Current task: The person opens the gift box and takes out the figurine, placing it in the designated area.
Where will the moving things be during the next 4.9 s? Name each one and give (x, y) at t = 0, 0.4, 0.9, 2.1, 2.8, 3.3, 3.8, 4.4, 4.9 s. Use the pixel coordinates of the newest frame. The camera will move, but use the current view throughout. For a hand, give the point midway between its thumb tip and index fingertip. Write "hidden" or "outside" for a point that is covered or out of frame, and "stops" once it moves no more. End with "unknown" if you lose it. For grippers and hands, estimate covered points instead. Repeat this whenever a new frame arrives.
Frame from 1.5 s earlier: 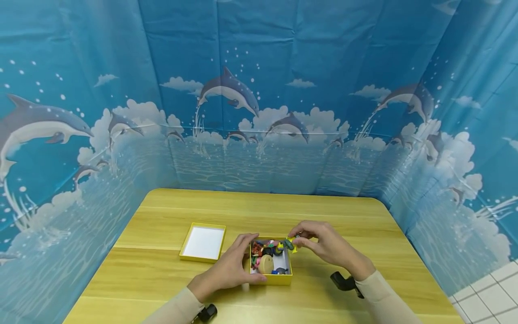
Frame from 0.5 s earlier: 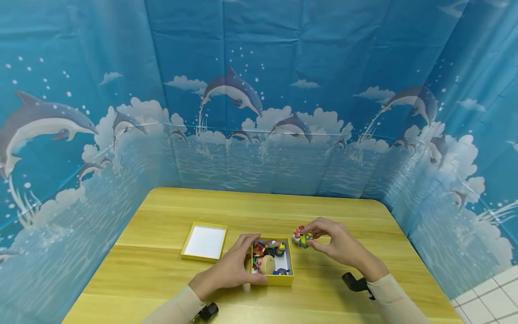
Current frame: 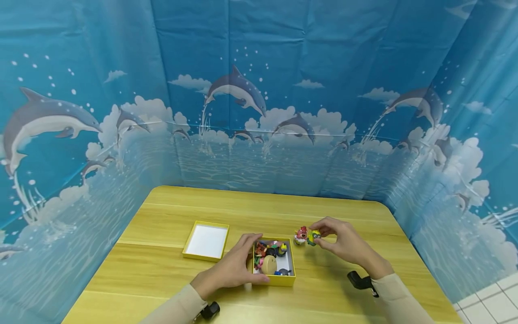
right hand: (320, 235) (324, 236) (322, 237) (322, 241) (321, 242) (322, 242) (321, 235) (312, 235) (298, 243)

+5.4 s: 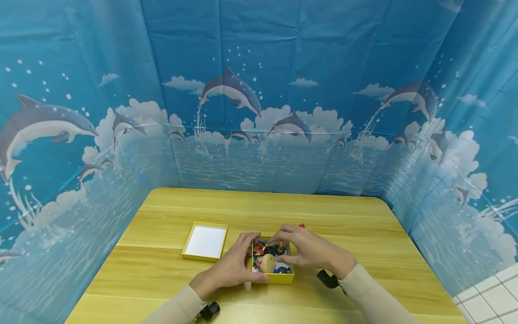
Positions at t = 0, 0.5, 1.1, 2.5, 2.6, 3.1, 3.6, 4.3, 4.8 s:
pink bear figurine on a tan base: (265, 264) (265, 264) (266, 263) (267, 262) (268, 262) (269, 262) (270, 262) (271, 259) (272, 255)
right hand: (280, 252) (272, 260) (268, 265) (274, 266) (275, 266) (276, 266) (278, 260) (279, 258) (278, 252)

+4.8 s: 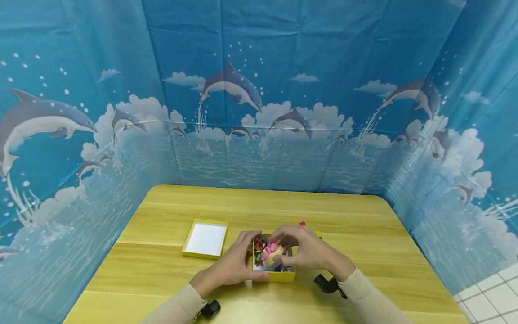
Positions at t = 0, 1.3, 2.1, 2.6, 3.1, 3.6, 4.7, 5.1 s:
pink bear figurine on a tan base: (273, 253) (278, 249) (284, 246) (292, 242) (301, 238) (311, 236) (330, 234) (338, 234)
right hand: (278, 250) (284, 249) (291, 247) (297, 245) (306, 240) (315, 238) (329, 232) (335, 231)

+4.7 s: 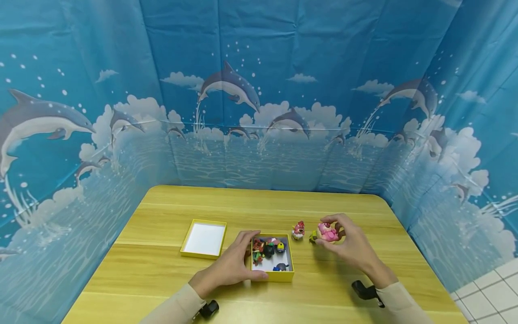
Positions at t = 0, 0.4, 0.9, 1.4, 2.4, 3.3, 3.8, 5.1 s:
pink bear figurine on a tan base: (328, 233) (336, 233) (341, 234) (343, 235) (338, 237) stops
right hand: (326, 231) (333, 230) (337, 230) (340, 234) (335, 236) (336, 235) stops

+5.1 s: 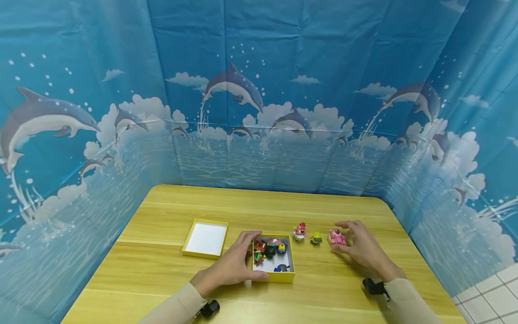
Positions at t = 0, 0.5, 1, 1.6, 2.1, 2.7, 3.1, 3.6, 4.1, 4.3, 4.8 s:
right hand: (341, 236) (342, 233) (335, 231) (319, 232) (307, 233) (288, 238) (278, 241) (271, 245) (266, 246) stops

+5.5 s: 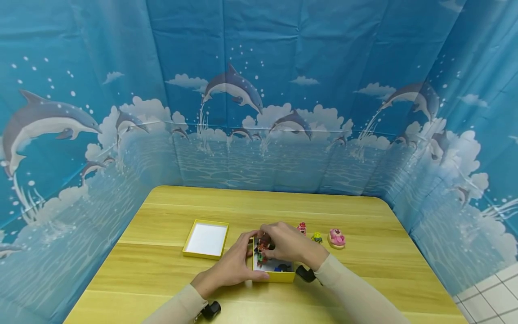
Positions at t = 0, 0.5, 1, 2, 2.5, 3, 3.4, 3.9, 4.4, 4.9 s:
brown-haired figurine in green: (261, 251) (264, 249) (266, 247) (273, 246) (276, 244) (282, 239) (289, 236) (300, 234) (310, 234) (319, 232)
right hand: (268, 247) (270, 245) (271, 241) (278, 243) (282, 242) (286, 238) (293, 235) (304, 233) (314, 231) (324, 227)

